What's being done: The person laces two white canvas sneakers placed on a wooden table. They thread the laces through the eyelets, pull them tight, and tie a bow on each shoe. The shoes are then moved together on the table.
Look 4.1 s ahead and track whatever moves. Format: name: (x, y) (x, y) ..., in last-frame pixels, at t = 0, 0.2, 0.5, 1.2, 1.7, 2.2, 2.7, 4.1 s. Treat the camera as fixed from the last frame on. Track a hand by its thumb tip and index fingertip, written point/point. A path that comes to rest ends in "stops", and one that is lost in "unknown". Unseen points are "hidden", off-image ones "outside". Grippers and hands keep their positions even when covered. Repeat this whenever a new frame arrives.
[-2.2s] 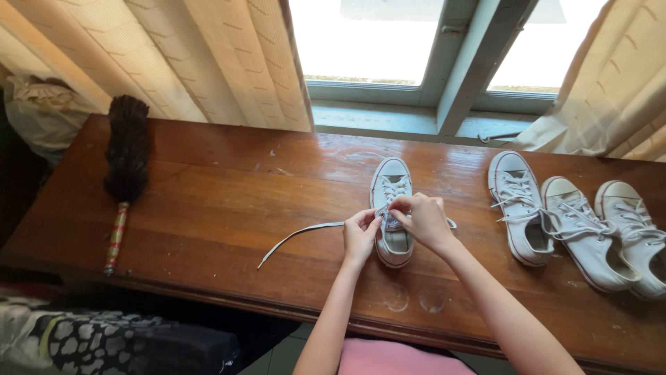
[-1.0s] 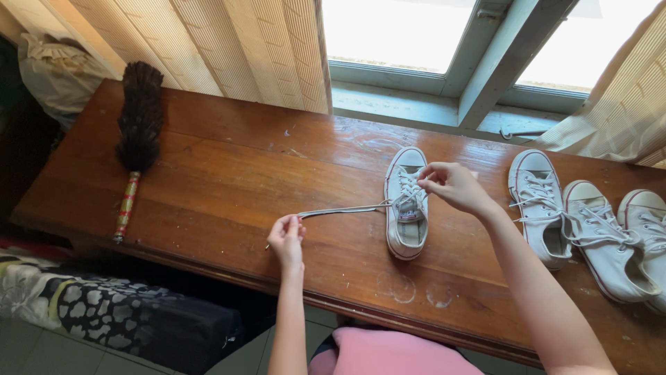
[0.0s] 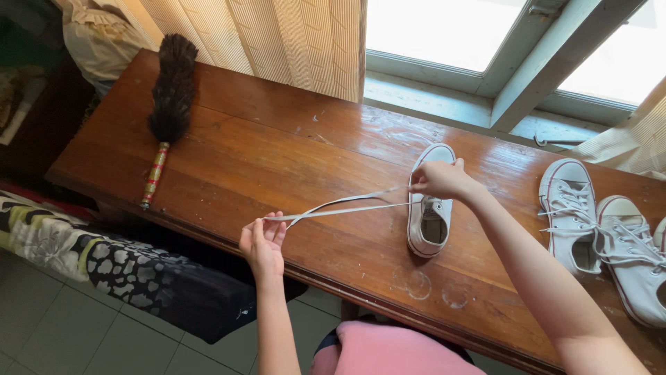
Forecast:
white shoelace: (349, 209) (352, 208) (426, 196) (450, 182) (419, 180) (435, 192) (435, 192) (455, 207)
left hand: (257, 220)/(262, 220) (257, 219)/(261, 221) (312, 182)/(310, 179) (490, 72)/(510, 90) (409, 100)/(417, 100) (455, 201)/(452, 201) (453, 205)/(450, 205) (426, 201)/(430, 196)
right hand: (411, 191)/(415, 190) (409, 175)/(411, 180) (427, 135)/(422, 137) (506, 70)/(498, 60) (432, 209)/(439, 187) (456, 212)/(455, 205) (458, 212)/(455, 204) (596, 208)/(592, 202)

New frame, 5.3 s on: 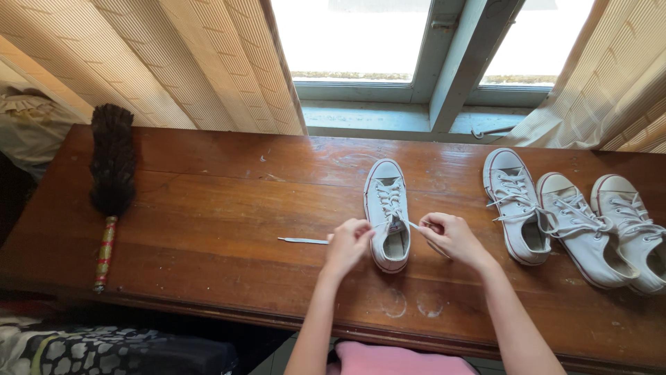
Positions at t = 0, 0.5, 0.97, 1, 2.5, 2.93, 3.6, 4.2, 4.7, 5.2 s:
white shoelace: (390, 214) (389, 212) (386, 204) (387, 205) (389, 211) (388, 214) (389, 218) (390, 223) (389, 220) (399, 202)
left hand: (373, 232)/(370, 233) (362, 235)/(362, 241) (377, 198)/(377, 194) (378, 198)/(378, 194) (378, 212)/(381, 209) (383, 221)/(381, 217) (380, 220)/(382, 215) (364, 242)/(361, 241) (375, 229)/(379, 229) (405, 190)/(410, 190)
right hand: (420, 229)/(424, 231) (425, 232)/(431, 216) (397, 198)/(393, 193) (396, 198)/(394, 194) (398, 210)/(398, 207) (399, 217)/(399, 212) (403, 216)/(403, 211) (425, 237)/(427, 235) (414, 228)/(404, 229) (392, 196)/(394, 208)

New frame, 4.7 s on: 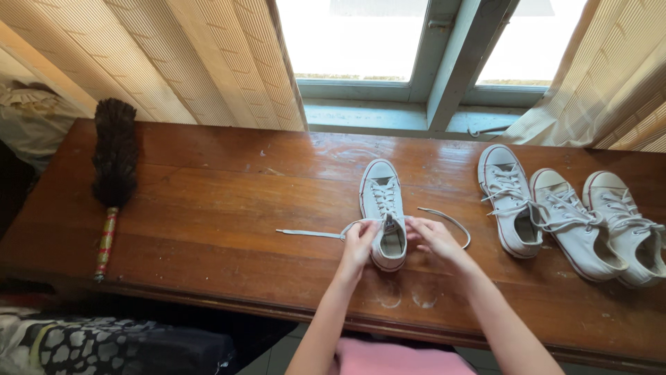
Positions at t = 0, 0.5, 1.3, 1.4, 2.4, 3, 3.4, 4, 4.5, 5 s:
white canvas sneaker: (383, 215) (383, 215) (383, 215) (383, 215) (383, 215) (382, 197) stops
white shoelace: (386, 211) (397, 192) (393, 186) (392, 185) (387, 213) (384, 193) (385, 184) (387, 173) (389, 178) (384, 182)
left hand: (373, 219)/(377, 220) (402, 178)/(407, 179) (388, 178)/(389, 171) (389, 171)/(390, 162) (370, 225)/(358, 204) (387, 203)/(379, 181) (366, 175)/(368, 183) (385, 167)/(384, 163) (390, 177)/(385, 177) (386, 172)/(385, 179)
right hand: (410, 218)/(401, 220) (389, 186)/(391, 199) (403, 165)/(393, 168) (407, 160)/(396, 164) (420, 208)/(426, 190) (389, 194)/(393, 189) (407, 175)/(402, 182) (395, 165)/(391, 161) (396, 170)/(393, 171) (388, 186)/(389, 180)

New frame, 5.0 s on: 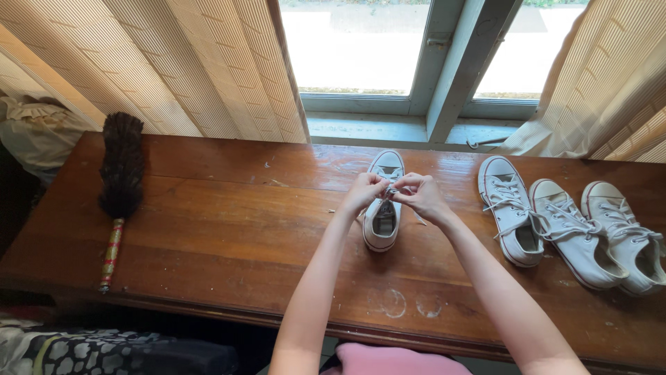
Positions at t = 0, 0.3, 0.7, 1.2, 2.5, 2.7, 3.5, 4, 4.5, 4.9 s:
white canvas sneaker: (383, 201) (383, 201) (383, 201) (383, 201) (379, 193) (363, 191) (348, 185) stops
white canvas sneaker: (510, 211) (510, 211) (510, 211) (510, 211) (461, 190) (412, 186) (385, 180) stops
white sneaker with cream toe: (574, 234) (574, 234) (574, 234) (574, 234) (574, 234) (574, 234) (574, 234) (561, 219) (533, 194) (437, 174)
white sneaker with cream toe: (623, 236) (623, 236) (623, 236) (623, 236) (623, 236) (623, 236) (623, 236) (616, 230) (578, 202) (476, 173)
white shoelace: (389, 190) (389, 188) (390, 187) (387, 194) (360, 176) stops
left hand: (388, 181)/(387, 187) (388, 182)/(388, 191) (382, 178)/(382, 188) (355, 181)/(365, 190) (387, 242)/(379, 230) (373, 239)/(366, 228) (427, 225)/(414, 202) (606, 294)/(607, 256) (549, 245)/(555, 238) (455, 220)/(457, 215)
right hand: (391, 194)/(392, 189) (392, 192)/(394, 183) (402, 191)/(405, 191) (429, 193)/(435, 195) (453, 208)/(461, 206) (406, 207)/(410, 203) (458, 223)/(464, 210) (635, 259)/(660, 243) (603, 224)/(608, 209) (502, 191)/(500, 176)

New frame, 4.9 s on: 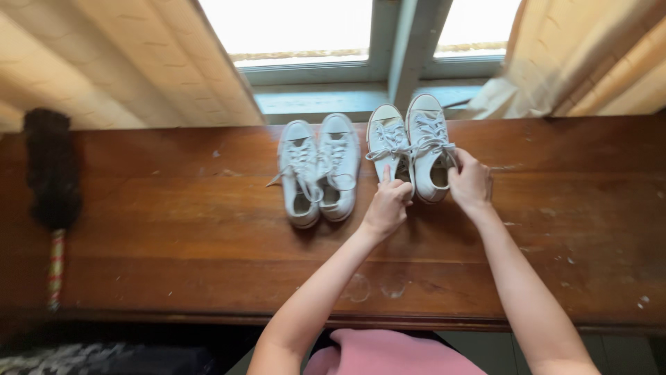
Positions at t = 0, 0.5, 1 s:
white sneaker with cream toe: (390, 152) (377, 167) (376, 162)
white sneaker with cream toe: (430, 148) (414, 166) (412, 169)
left hand: (408, 200)/(409, 196) (388, 219)/(387, 214) (387, 210)/(386, 203)
right hand: (456, 165)/(453, 149) (434, 181)/(433, 168) (415, 194)/(431, 170)

